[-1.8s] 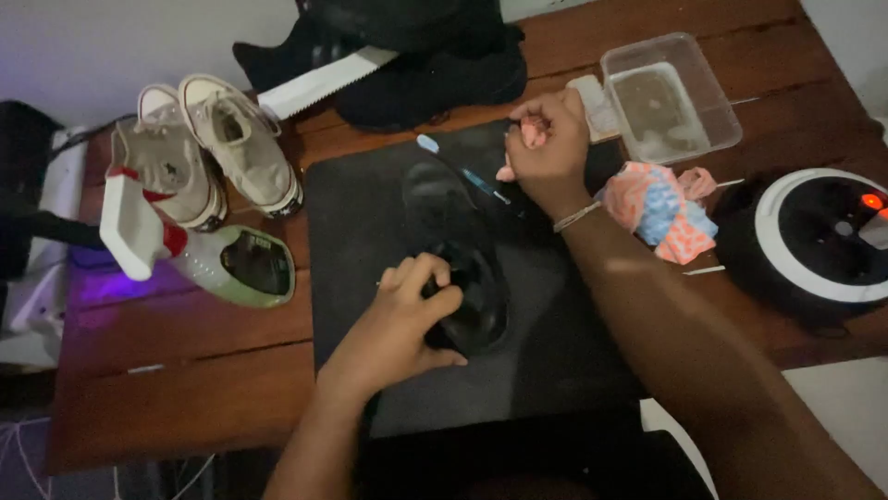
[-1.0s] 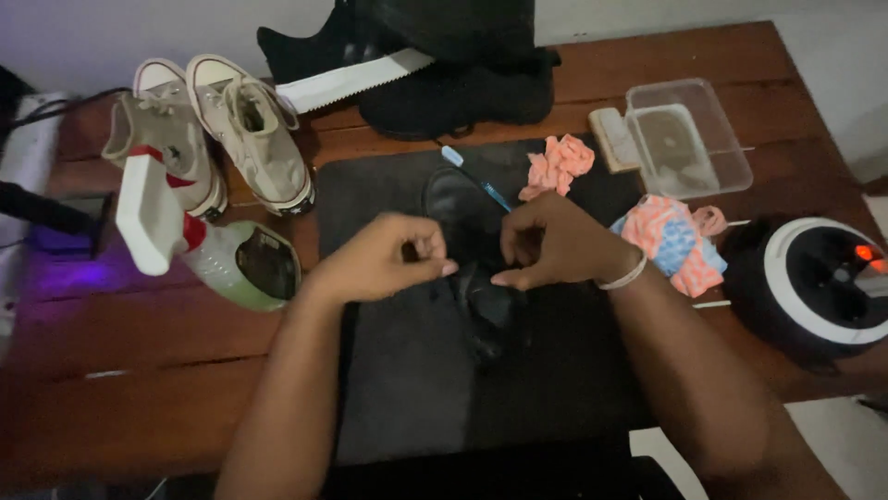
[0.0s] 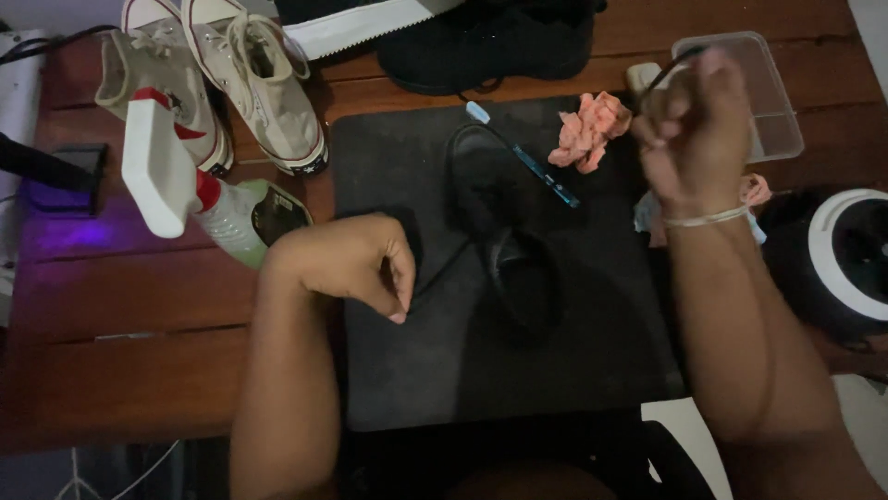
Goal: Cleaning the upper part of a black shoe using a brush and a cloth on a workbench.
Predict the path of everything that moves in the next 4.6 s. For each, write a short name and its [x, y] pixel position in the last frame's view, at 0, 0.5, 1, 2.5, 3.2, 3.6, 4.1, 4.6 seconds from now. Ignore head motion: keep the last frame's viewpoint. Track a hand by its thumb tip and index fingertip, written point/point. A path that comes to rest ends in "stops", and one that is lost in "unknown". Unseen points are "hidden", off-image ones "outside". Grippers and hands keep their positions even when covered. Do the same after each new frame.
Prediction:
black shoelace: [494, 225] [509, 219] [514, 220] [506, 238] [512, 214] [513, 219] [515, 204] [516, 209]
left hand: [400, 322]/[405, 318] [278, 381]/[360, 356] [506, 219]/[505, 208] [506, 227]/[491, 230] [505, 222]/[491, 216] [503, 220]/[501, 223] [483, 203]/[493, 219] [499, 222]/[485, 220]
right hand: [706, 58]/[703, 86] [846, 116]/[765, 131] [519, 208]/[525, 202] [509, 243]/[511, 222] [525, 224]/[516, 204] [517, 218]/[513, 215] [548, 203]/[538, 208] [538, 210]/[574, 204]

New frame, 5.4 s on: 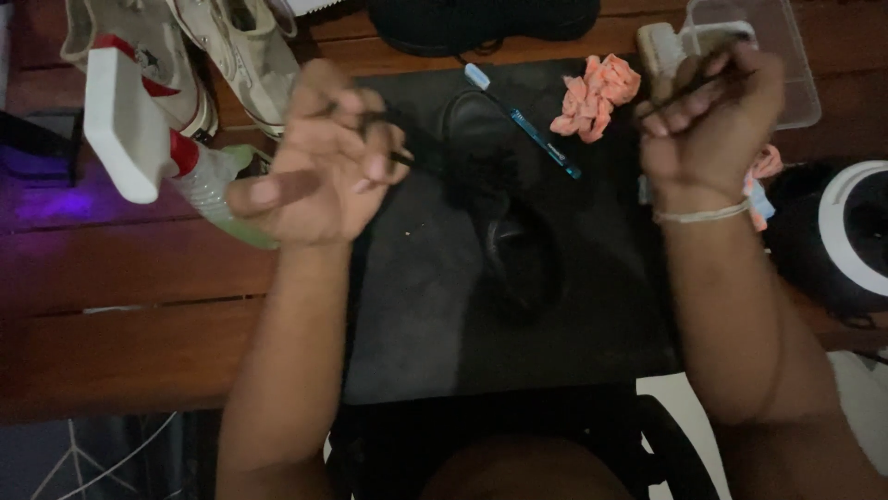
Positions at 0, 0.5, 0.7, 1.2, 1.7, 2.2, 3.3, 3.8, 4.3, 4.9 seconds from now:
black shoelace: [488, 174] [497, 171] [493, 170] [496, 171] [508, 182] [500, 181] [495, 172] [480, 183] [479, 191] [514, 158]
left hand: [277, 193]/[330, 102] [352, 106]/[365, 98] [378, 108]/[381, 144] [497, 182]/[461, 163] [482, 204]/[451, 169] [460, 203]/[432, 174] [465, 186]/[454, 182] [451, 199]/[462, 193] [455, 201]/[460, 195] [452, 203]/[455, 195]
right hand: [739, 46]/[715, 78] [768, 27]/[746, 82] [620, 114]/[613, 116] [550, 162]/[562, 137] [546, 200]/[530, 157] [555, 202]/[534, 166] [521, 190]/[518, 165] [488, 205]/[468, 175] [477, 203]/[473, 196] [547, 128]/[548, 136]

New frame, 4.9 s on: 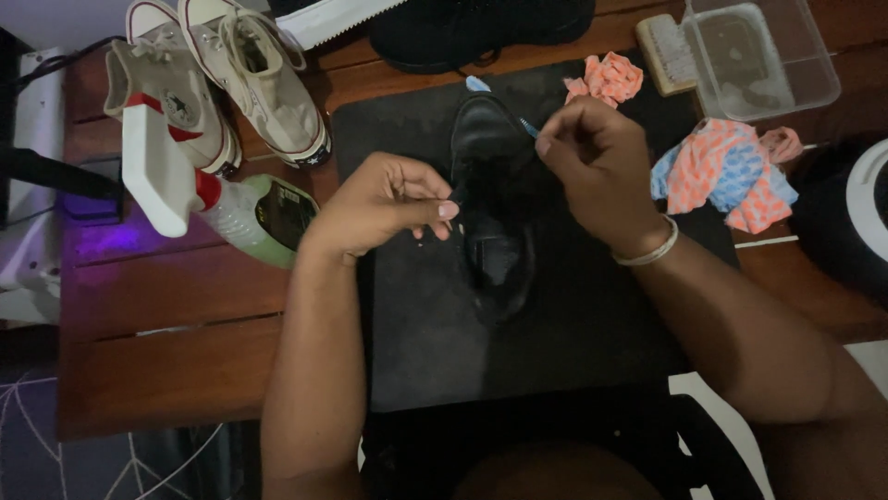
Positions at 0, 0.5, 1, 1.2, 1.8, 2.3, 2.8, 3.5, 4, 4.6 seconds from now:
black leather shoe: [493, 208] [494, 207] [497, 206] [496, 205] [491, 212] [491, 213] [485, 209] [489, 202] [469, 195] [478, 203]
black shoelace: [511, 167] [478, 198] [544, 149] [563, 132] [477, 188] [533, 158] [527, 152] [490, 184] [445, 160] [490, 193]
left hand: [455, 214]/[458, 206] [462, 212]/[469, 206] [467, 211]/[463, 215] [471, 208]/[465, 216] [474, 214]/[472, 216] [465, 214]/[465, 216] [472, 204]/[464, 168] [486, 189]/[478, 193] [393, 127]/[401, 142] [486, 194]/[470, 191]
right hand: [542, 134]/[544, 142] [472, 209]/[474, 194] [588, 105]/[624, 95] [646, 68]/[696, 70] [484, 208]/[470, 200] [564, 107]/[575, 125] [648, 68]/[662, 38] [514, 214]/[501, 158] [519, 201]/[509, 146] [516, 202]/[502, 155]

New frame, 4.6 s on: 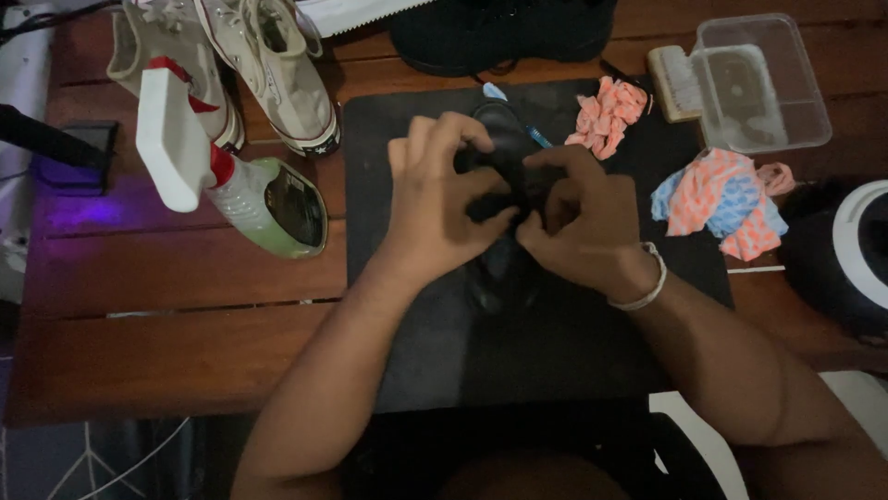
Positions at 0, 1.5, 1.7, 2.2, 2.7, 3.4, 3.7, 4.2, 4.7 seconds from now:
black leather shoe: [501, 208] [499, 204] [501, 202] [504, 204] [500, 206] [483, 185] stops
black shoelace: [516, 199] [495, 190] [494, 181] [505, 177] [511, 172] [491, 163] stops
left hand: [507, 200]/[492, 195] [479, 192]/[460, 172] [461, 184]/[458, 167] [481, 189]/[491, 157] [509, 184]/[506, 174] [468, 145]/[470, 145] stops
right hand: [533, 211]/[525, 163] [527, 196]/[526, 169] [550, 186]/[545, 155] [535, 190]/[531, 155] [526, 183]/[521, 160] [527, 166]/[526, 141] [506, 194]/[505, 161] stops

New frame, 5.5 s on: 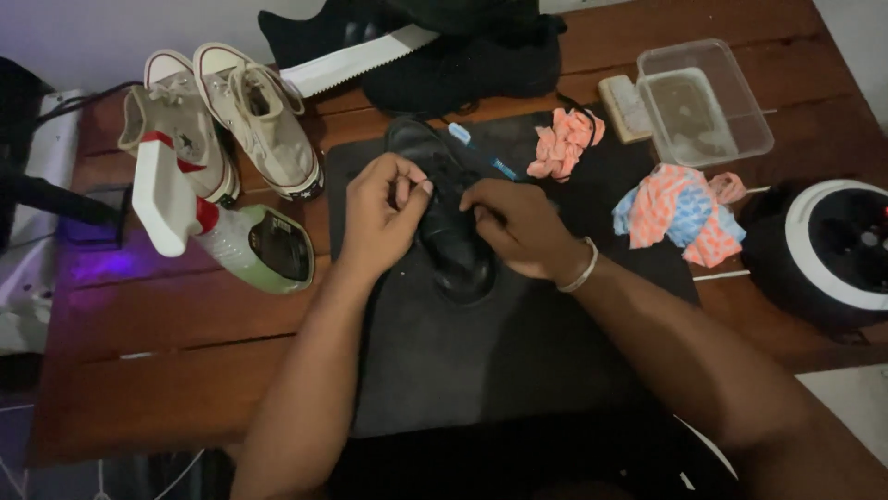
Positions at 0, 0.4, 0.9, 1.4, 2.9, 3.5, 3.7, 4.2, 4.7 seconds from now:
black leather shoe: [444, 211] [442, 207] [441, 209] [442, 213] [447, 221] [436, 225] [438, 223] [464, 228] [469, 226]
black shoelace: [448, 190] [443, 192] [441, 193] [442, 198] [447, 206] [409, 200] [381, 195] [449, 201] [471, 215]
left hand: [422, 181]/[420, 182] [421, 183]/[418, 182] [420, 182]/[419, 182] [421, 186]/[417, 184] [441, 225]/[437, 201] [386, 196]/[378, 203] [346, 195]/[324, 204] [456, 207]/[441, 182] [462, 222]/[460, 222]
right hand: [482, 210]/[462, 207] [475, 206]/[455, 205] [473, 207]/[453, 205] [475, 211]/[458, 209] [478, 226]/[467, 197] [480, 226]/[467, 205] [484, 223]/[473, 199] [483, 241]/[470, 195] [497, 218]/[482, 198]

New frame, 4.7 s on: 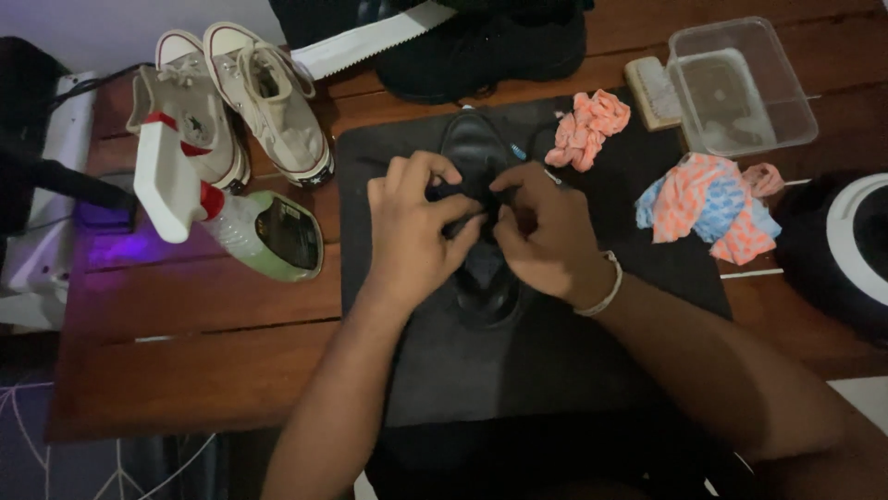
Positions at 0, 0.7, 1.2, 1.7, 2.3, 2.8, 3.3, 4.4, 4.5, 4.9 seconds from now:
black shoelace: [484, 208] [394, 185] [480, 208] [392, 190] [457, 194] [462, 177] [494, 175] [518, 161] [503, 165] [481, 177]
left hand: [474, 215]/[472, 216] [313, 155]/[309, 169] [476, 214]/[474, 204] [364, 182]/[345, 121] [458, 209]/[447, 198] [431, 207]/[438, 186] [429, 200]/[431, 182] [432, 212]/[434, 201] [437, 211]/[449, 201] [450, 208]/[456, 200]
right hand: [512, 211]/[496, 190] [516, 206]/[503, 186] [510, 211]/[496, 191] [509, 213]/[489, 201] [510, 216]/[498, 211] [512, 217]/[470, 178] [482, 195]/[528, 205] [556, 147]/[561, 121] [545, 166]/[524, 126] [485, 177]/[487, 179]

